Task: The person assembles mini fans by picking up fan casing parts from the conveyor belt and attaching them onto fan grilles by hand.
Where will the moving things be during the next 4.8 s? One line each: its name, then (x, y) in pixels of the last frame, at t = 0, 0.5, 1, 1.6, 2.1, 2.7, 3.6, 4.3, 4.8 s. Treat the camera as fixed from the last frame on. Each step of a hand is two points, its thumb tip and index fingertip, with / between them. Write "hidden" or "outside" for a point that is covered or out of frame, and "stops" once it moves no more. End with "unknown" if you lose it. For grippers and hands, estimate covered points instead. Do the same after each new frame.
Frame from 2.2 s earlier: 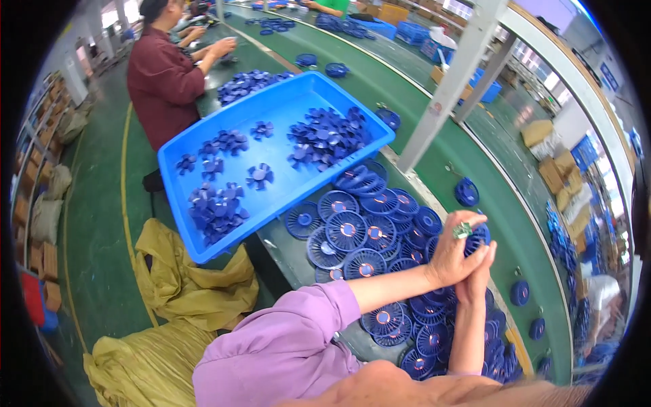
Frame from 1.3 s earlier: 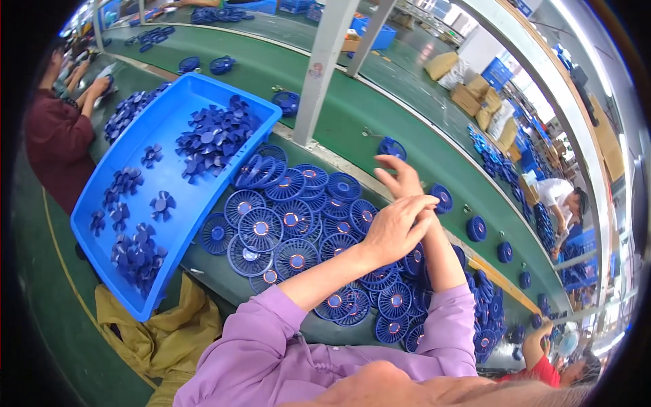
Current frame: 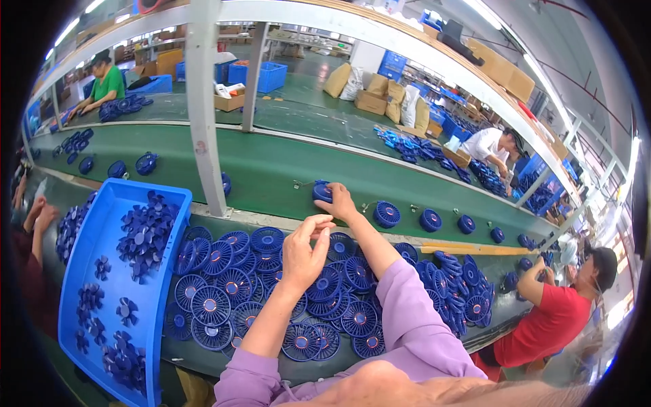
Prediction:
blue mini fan head: (323, 192) (323, 192) (300, 211) (299, 228) (295, 231) (356, 212) (424, 199) stops
blue fan casing: (224, 184) (224, 184) (224, 184) (224, 184) (224, 184) (224, 184) (283, 196) (307, 191) (337, 222)
left hand: (324, 230)/(327, 219) (321, 230)/(324, 220) (289, 217)/(289, 206) (314, 231)/(313, 216) (323, 237)/(313, 218) (332, 237)/(322, 216) (336, 233)/(336, 226) (335, 225)/(331, 215) (309, 217)/(324, 214)
right hand: (315, 204)/(328, 185) (316, 199)/(333, 184) (307, 223)/(309, 196) (332, 249)/(324, 219) (333, 241)/(324, 223) (361, 227)/(380, 205) (285, 198)/(297, 171) (297, 205)/(302, 181) (319, 258)/(326, 210)

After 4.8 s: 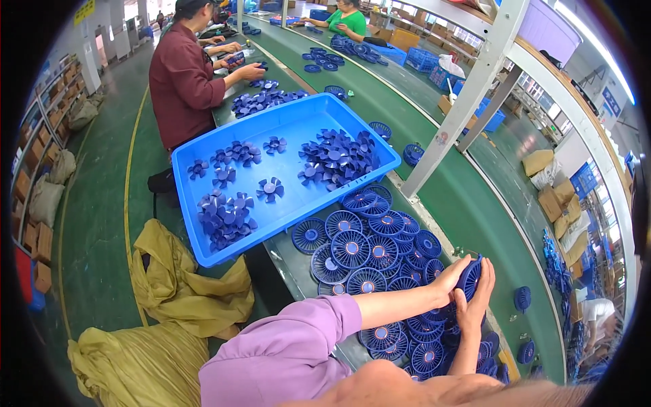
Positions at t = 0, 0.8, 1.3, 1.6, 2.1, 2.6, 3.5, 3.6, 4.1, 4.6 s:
blue fan casing: (469, 278) (477, 270) (508, 297) stops
blue fan casing: (413, 155) (413, 155) (413, 155) (413, 155) (413, 155) (413, 155) (413, 155) (413, 155) (458, 207) (498, 254)
round blue fan grille: hidden hidden hidden hidden hidden (472, 316) (475, 307) (476, 308) (475, 309) (505, 313)
left hand: (468, 255)/(478, 262) (480, 281)/(479, 264) (466, 311)/(472, 301) (460, 318)/(462, 313) (456, 311)/(458, 306) (454, 311)/(458, 307) (477, 283)/(480, 273) (473, 254)/(478, 240) (444, 196)/(440, 187) (467, 225)/(470, 229)
right hand: (453, 288)/(485, 260) (491, 276)/(477, 264) (492, 306)/(505, 296) (471, 321)/(481, 313) (469, 314)/(474, 309) (470, 314)/(479, 309) (472, 314)/(478, 307) (473, 314)/(482, 306) (474, 315)/(482, 304) (498, 318)/(508, 304)

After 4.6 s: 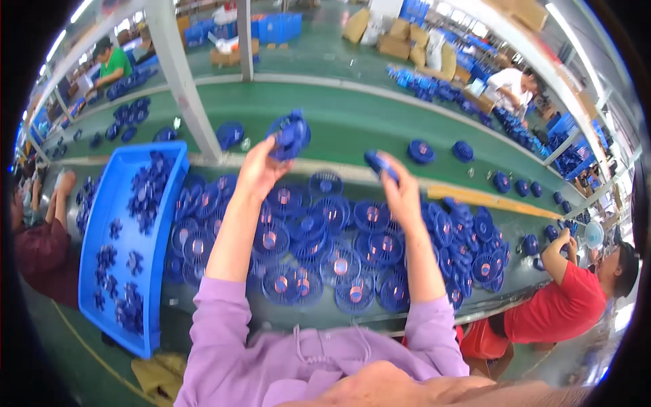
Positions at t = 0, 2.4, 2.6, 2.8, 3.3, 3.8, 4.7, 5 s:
blue fan casing: (289, 137) (412, 153) stops
blue fan casing: (230, 135) (279, 136) (277, 138) (274, 144) (360, 173) (329, 193) (376, 150) (330, 139)
round blue fan grille: hidden hidden (446, 201) (445, 200) (354, 174) (337, 191) hidden hidden
left hand: (265, 137)/(276, 136) (273, 134)/(279, 117) (277, 139)/(288, 130) (275, 134)/(276, 127) (324, 161)/(335, 163) (319, 167)/(337, 165) (348, 182)/(337, 162) (332, 156)/(317, 133)
right hand: (379, 175)/(377, 156) (436, 191)/(451, 184) (434, 200)/(448, 195) (434, 199)/(447, 189) (341, 187)/(360, 150) (321, 205)/(333, 167) (373, 146)/(384, 138) (415, 169)/(419, 159)

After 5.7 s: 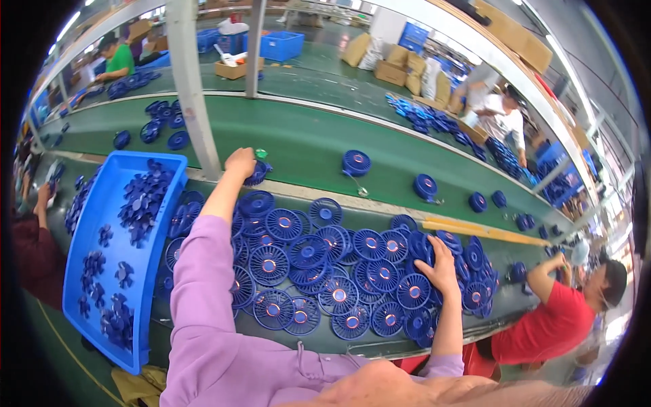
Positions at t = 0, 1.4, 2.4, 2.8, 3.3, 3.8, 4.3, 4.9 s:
blue fan casing: (255, 171) (364, 214) (364, 182) (371, 164) stops
left hand: (259, 161)/(254, 155) (366, 223)/(361, 205) (354, 212)/(341, 191) (363, 234)/(362, 220) (360, 244)/(359, 233) (356, 243)/(355, 232) (352, 236)/(351, 227) (340, 211)/(336, 208)
right hand: (419, 265)/(435, 239) (378, 209)/(363, 199) (359, 173)/(365, 162) (354, 198)/(359, 179) (349, 195)/(360, 172) (392, 251)/(401, 233) (372, 311)/(392, 284) (365, 279)/(381, 256)

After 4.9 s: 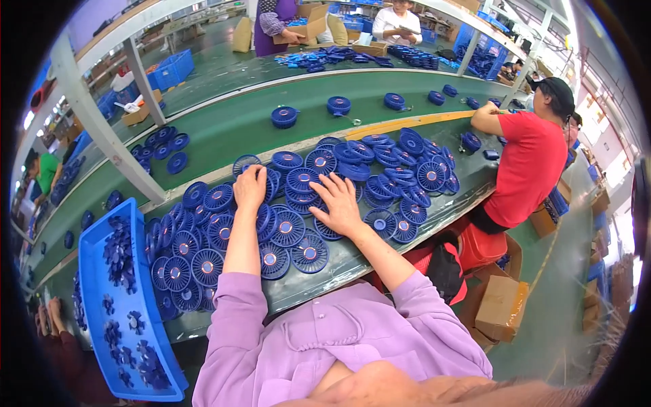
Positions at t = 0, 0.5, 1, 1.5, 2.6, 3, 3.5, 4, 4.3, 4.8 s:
blue fan casing: hidden hidden (146, 157) (146, 157) (170, 146) (187, 156) (180, 152) (172, 175) (178, 170) (303, 115)
round blue fan grille: hidden hidden hidden (290, 168) (253, 168) (250, 169) (211, 170) hidden hidden hidden
blue fan casing: hidden hidden (145, 174) (145, 174) (145, 174) (145, 174) (145, 174) (145, 174) (145, 174) (163, 164)
left hand: (263, 168)/(260, 168) (267, 170)/(263, 170) (279, 178)/(270, 172) (283, 175)/(278, 168) (182, 156)/(164, 154) (184, 162)/(180, 165) (187, 160)/(204, 150) (207, 171)/(202, 163) (205, 175)/(198, 170) (176, 167)/(157, 166)
right hand: (313, 210)/(313, 183) (317, 207)/(317, 183) (321, 194)/(320, 175) (292, 181)/(286, 159) (260, 182)/(255, 165) (257, 183)/(253, 165) (215, 187)/(195, 154) (219, 176)/(212, 157) (216, 176)/(208, 160) (278, 132)/(278, 112)

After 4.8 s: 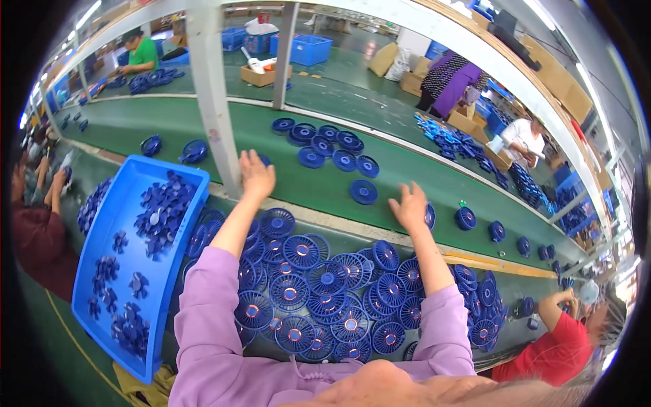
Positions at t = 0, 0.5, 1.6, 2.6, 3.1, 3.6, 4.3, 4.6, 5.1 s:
blue fan casing: (427, 216) (465, 220) (465, 220) (465, 220) (465, 220) (465, 220) (465, 220) (465, 220) hidden
blue fan casing: (261, 163) (287, 181) (329, 228) (426, 198) (451, 200) (451, 200) (451, 200) (451, 200) hidden
round blue fan grille: (363, 191) (367, 188) (316, 212) hidden hidden hidden hidden hidden hidden
stack of blue fan grilles: (349, 141) (349, 141) (349, 141) (349, 141) (395, 157) (374, 143) (364, 150) (364, 152) (356, 135)
left hand: (270, 167)/(251, 152) (272, 171)/(271, 171) (308, 214)/(305, 201) (329, 246)/(330, 233) (329, 251)/(330, 241) (330, 251)/(330, 242) (331, 251)/(331, 241) stops
right hand: (388, 202)/(399, 183) (364, 196)/(369, 188) (319, 221)/(308, 198) (407, 201)/(422, 188) (382, 166)/(398, 152) (366, 148)/(379, 139) (356, 168)/(367, 142) (363, 169)/(368, 141) (353, 148)/(364, 125)

